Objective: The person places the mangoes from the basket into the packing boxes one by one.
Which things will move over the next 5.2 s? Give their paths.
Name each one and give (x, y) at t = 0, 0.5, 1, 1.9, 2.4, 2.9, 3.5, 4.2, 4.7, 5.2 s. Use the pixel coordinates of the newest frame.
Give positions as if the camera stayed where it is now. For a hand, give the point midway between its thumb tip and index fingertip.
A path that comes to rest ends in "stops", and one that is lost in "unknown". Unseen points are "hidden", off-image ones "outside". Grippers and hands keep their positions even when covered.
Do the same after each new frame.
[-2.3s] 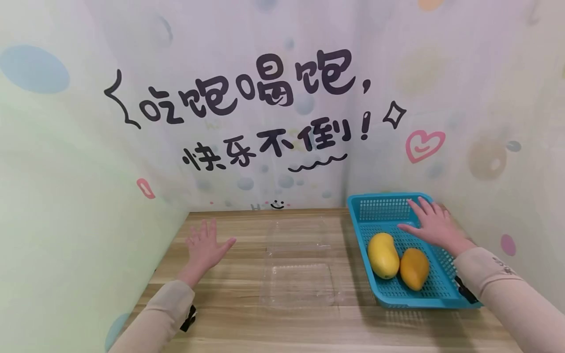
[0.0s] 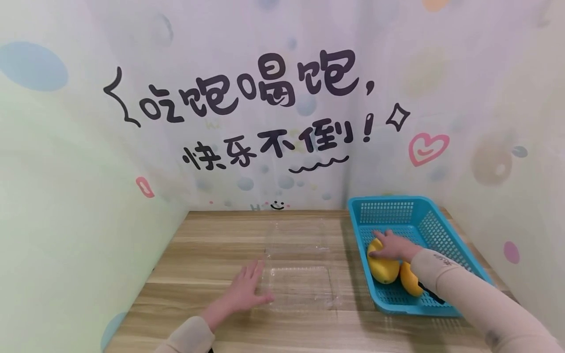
large yellow mango: (382, 262) (382, 259) (382, 258) (389, 245) (393, 237) (397, 216) (372, 202) (321, 216) (298, 233) (289, 256)

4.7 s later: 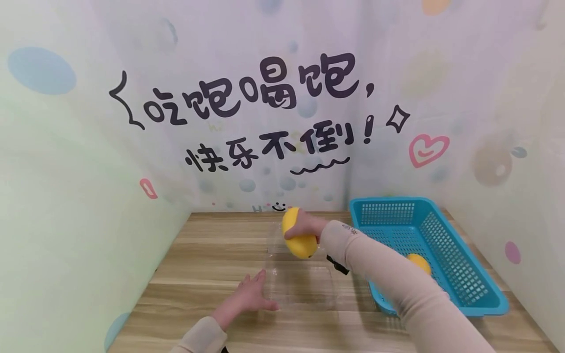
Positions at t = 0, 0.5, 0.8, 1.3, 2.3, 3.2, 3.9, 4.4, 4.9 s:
large yellow mango: (299, 233) (290, 257) (288, 261) (290, 275) (290, 283) stops
right hand: (290, 226) (283, 248) (281, 254) (284, 270) (284, 286) (282, 282) (305, 238) (352, 209) (387, 222)

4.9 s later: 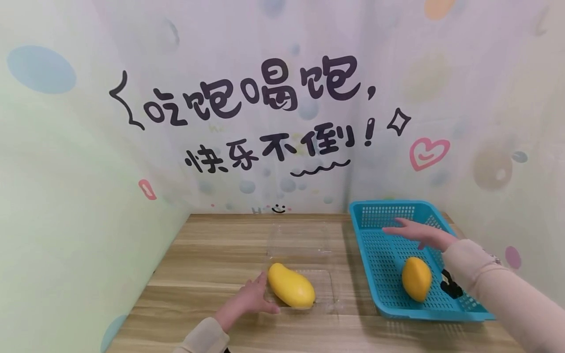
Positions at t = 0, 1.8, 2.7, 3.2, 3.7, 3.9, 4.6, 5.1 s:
small orange-yellow mango: (417, 279) (416, 280) (416, 278) (415, 271) (416, 255) (418, 249) (405, 225) (385, 213)
right hand: (388, 225) (404, 268) (400, 264) (400, 258) (402, 243) (402, 236) (389, 218) (371, 205)

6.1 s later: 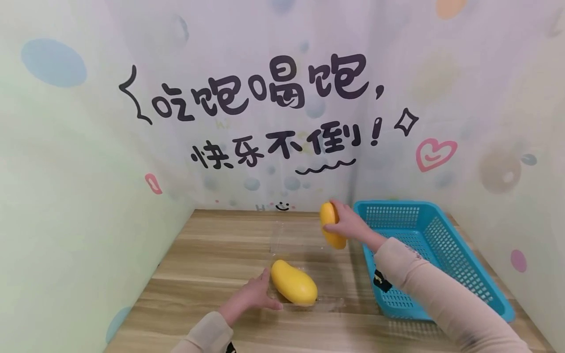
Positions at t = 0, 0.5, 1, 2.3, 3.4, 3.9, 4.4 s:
small orange-yellow mango: (333, 226) (323, 251) (323, 264) (322, 278) stops
right hand: (326, 213) (316, 240) (313, 254) (310, 266) (328, 234) (330, 239) (335, 227)

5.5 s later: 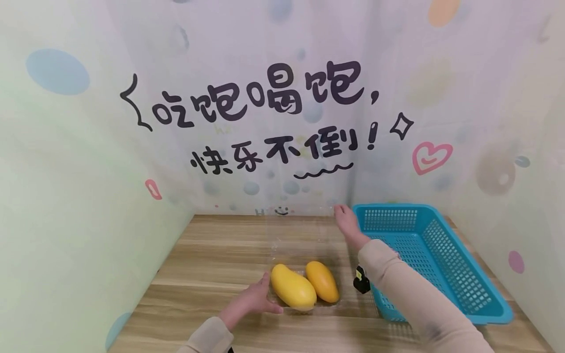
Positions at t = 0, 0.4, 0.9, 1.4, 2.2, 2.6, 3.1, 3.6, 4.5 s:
clear plastic clamshell box: (302, 266) (302, 266) (303, 271) (303, 279) (303, 283) (303, 283) (303, 283) (303, 283) hidden
right hand: (335, 206) (338, 211) (339, 235) (344, 270) (344, 293) (341, 299) stops

